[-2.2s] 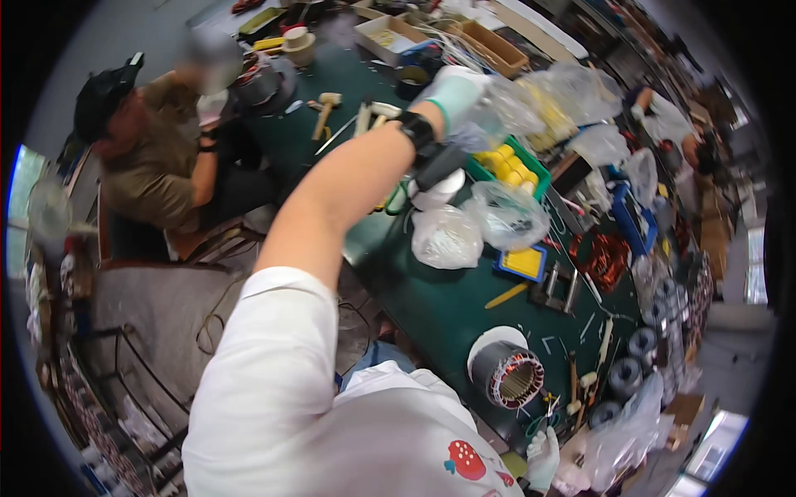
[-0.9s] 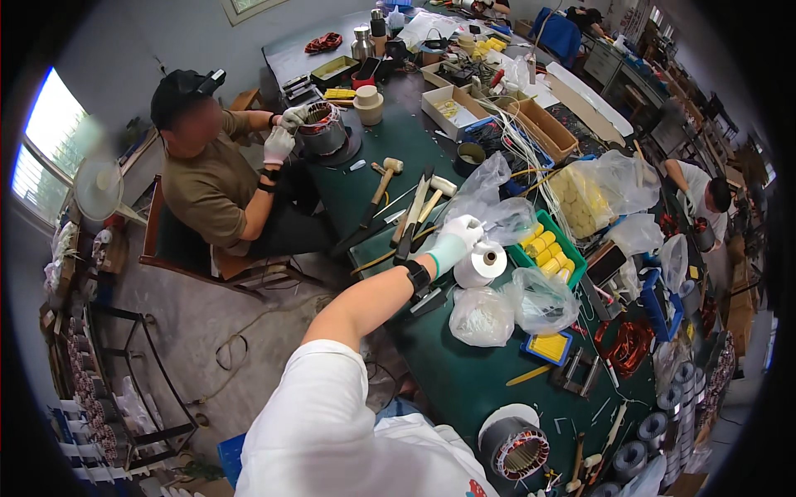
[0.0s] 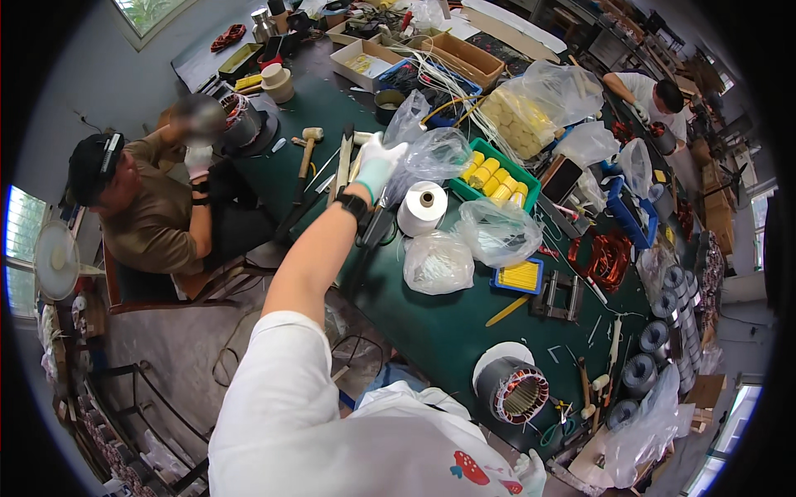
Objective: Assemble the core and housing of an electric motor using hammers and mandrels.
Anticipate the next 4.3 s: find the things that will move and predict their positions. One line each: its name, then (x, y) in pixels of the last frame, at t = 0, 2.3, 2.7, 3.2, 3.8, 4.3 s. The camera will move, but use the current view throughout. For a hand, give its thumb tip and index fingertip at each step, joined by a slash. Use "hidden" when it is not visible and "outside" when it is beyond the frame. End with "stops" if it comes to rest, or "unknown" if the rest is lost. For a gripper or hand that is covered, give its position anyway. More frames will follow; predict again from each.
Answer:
copper-wound motor stator: (514, 390) (514, 390) (513, 388) (512, 388) (511, 386) (480, 370)
left hand: (394, 141)/(386, 133) (382, 238)/(391, 233) (484, 388)/(493, 352) (452, 304)/(464, 302) (497, 428)/(517, 414) (492, 413)/(504, 401)
right hand: (535, 451)/(529, 454) (513, 458)/(507, 453) (501, 429)/(527, 405) (513, 448)/(516, 428) (588, 408)/(587, 403) (483, 396)/(468, 400)

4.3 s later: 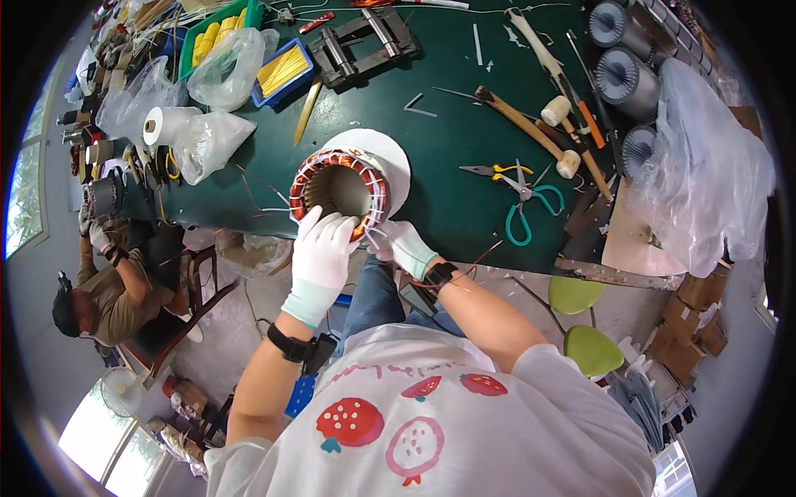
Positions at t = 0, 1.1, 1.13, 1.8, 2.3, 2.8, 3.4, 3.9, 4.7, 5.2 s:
copper-wound motor stator: (341, 193) (335, 153) (337, 152) (353, 154) (351, 161) (343, 163) (334, 160) (338, 153) (336, 150) (339, 147)
white round turntable base: (376, 155) (350, 113) (350, 111) (339, 120) (345, 114) (358, 108) hidden hidden hidden hidden
mallet with long wooden handle: (532, 130) (565, 197) (568, 198) outside (377, 206) (485, 13) (374, 90) outside (366, 178) outside
left hand: (355, 242)/(354, 218) (346, 207)/(336, 166) (333, 203)/(310, 158) (361, 208)/(296, 148) (357, 211)/(297, 148) (349, 223)/(290, 155) (347, 221)/(279, 158) (354, 212)/(283, 152) (342, 206)/(275, 138) (358, 199)/(288, 143)
right hand: (384, 218)/(370, 233) (589, 201)/(570, 192) (590, 210)/(569, 203) (528, 155)/(510, 136) (474, 230)/(473, 232) (557, 103)/(530, 100) (471, 158)/(475, 144) (523, 51)/(504, 60) (494, 147)/(492, 150) (500, 86)/(505, 57)

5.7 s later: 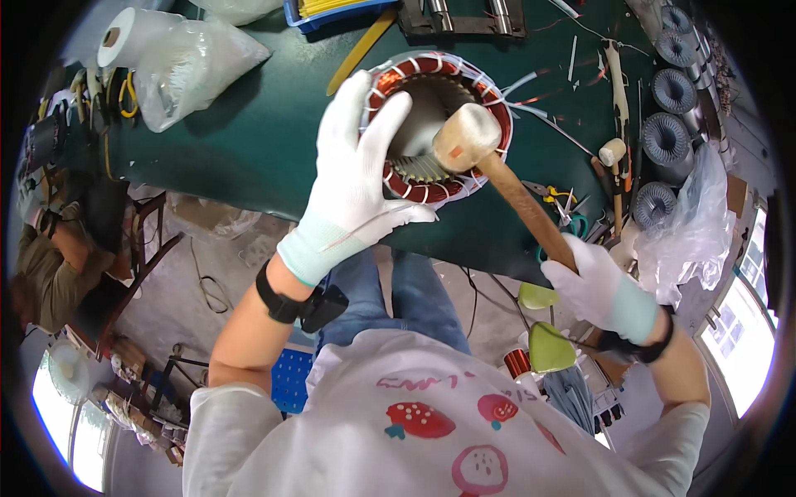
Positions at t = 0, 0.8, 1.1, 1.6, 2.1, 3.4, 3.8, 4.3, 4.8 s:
mallet with long wooden handle: (505, 183) (532, 223) (535, 227) (544, 197) (534, 184) (509, 190) (516, 183) (538, 197) (588, 158)
right hand: (591, 254)/(583, 238) (544, 283)/(556, 248) (542, 262)/(550, 240) (553, 244)/(568, 215) (549, 247)/(559, 223) (494, 248)/(488, 244) (522, 211)/(498, 214) (534, 245)/(526, 234) (481, 229)/(469, 218)

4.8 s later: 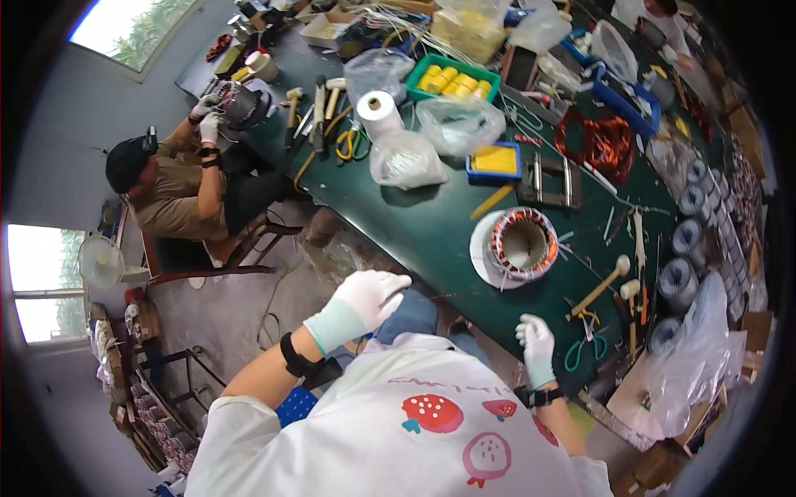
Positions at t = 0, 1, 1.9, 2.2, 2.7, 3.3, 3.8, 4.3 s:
beige stepped mandrel: (261, 66) (261, 66) (270, 78) (253, 82) (263, 75) (500, 182) (531, 246) (516, 238)
left hand: (399, 298)/(406, 282) (303, 75)/(308, 73) (258, 68)/(249, 71) (256, 71)/(240, 71) (272, 63)/(269, 62) (472, 189)/(510, 136) (516, 258)/(547, 218) (522, 269)/(514, 207)
right hand: (529, 325)/(523, 318) (508, 279)/(503, 270) (509, 265)/(506, 258) (500, 260)/(497, 256) (467, 231)/(465, 232) (510, 322)/(506, 312) (560, 334)/(559, 324) (632, 335)/(637, 331)

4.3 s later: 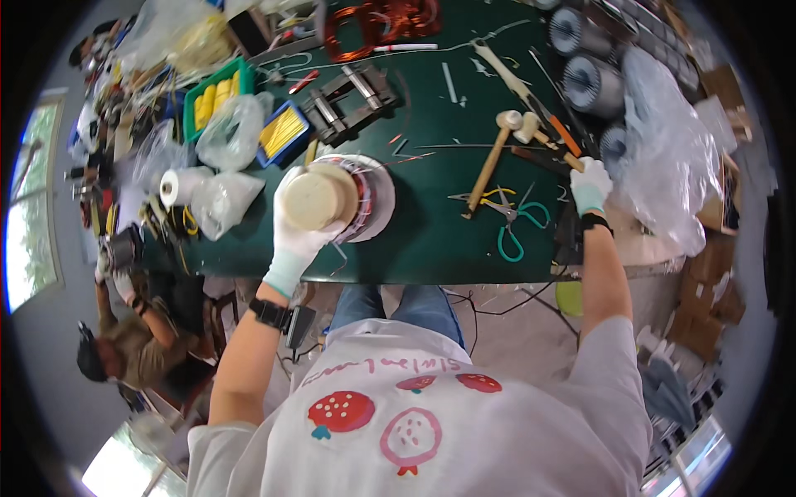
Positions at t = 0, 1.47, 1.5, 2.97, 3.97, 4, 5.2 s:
copper-wound motor stator: (348, 199) (345, 206) (345, 204) (345, 184) (341, 190) (341, 191) (327, 197)
mallet with dark-banded handle: (551, 143) (506, 169) (511, 169) (507, 131) stops
beige stepped mandrel: (320, 199) (323, 200) (323, 200) (319, 197) (325, 203) (326, 204) (341, 194)
long flat cream paddle: (506, 76) (506, 76) (506, 76) (507, 91) (452, 113) (373, 142) (427, 139)
left hand: (344, 224)/(298, 172) (344, 236)/(304, 205) (344, 240)/(305, 214) (322, 207)/(313, 157) (337, 246)/(347, 235) (335, 247)/(346, 236) (372, 214)/(369, 207)
right hand: (574, 169)/(578, 161) (506, 214)/(514, 215) (515, 213)/(523, 214) (506, 131)/(505, 122) (424, 177)/(419, 148) (411, 183)/(403, 152) (451, 193)/(449, 147)

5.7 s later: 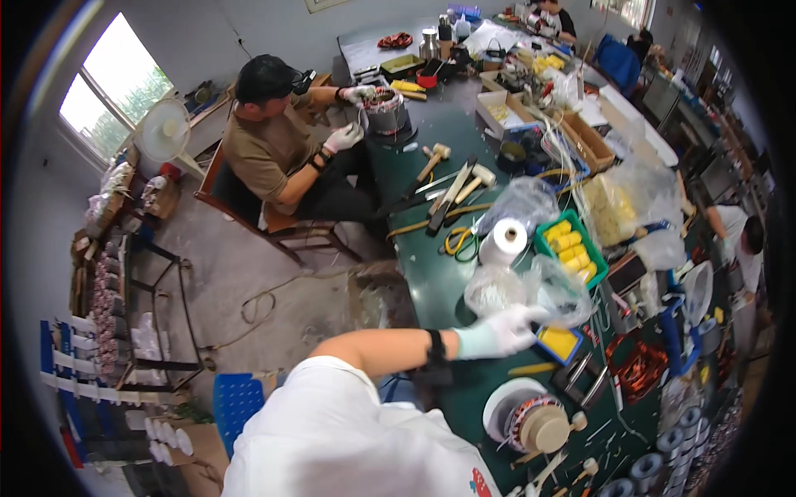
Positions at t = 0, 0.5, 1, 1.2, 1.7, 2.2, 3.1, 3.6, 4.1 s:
long flat cream paddle: (545, 475) hidden hidden hidden hidden hidden (512, 482) (506, 483) (547, 463)
left hand: (525, 334)/(538, 318) (368, 191)/(370, 189) (378, 141)/(379, 139) (375, 136)/(368, 132) (365, 118)/(369, 116) (383, 193)/(387, 184) (368, 396)/(376, 389) (436, 414)/(449, 399) (503, 434)/(540, 389)
right hand: (529, 485)/(534, 480) (529, 453)/(534, 454) (531, 434)/(537, 438) (533, 424)/(539, 429) (535, 420)/(540, 428) (534, 420)/(539, 423) (513, 484)/(519, 479) outside (513, 482)/(518, 475)

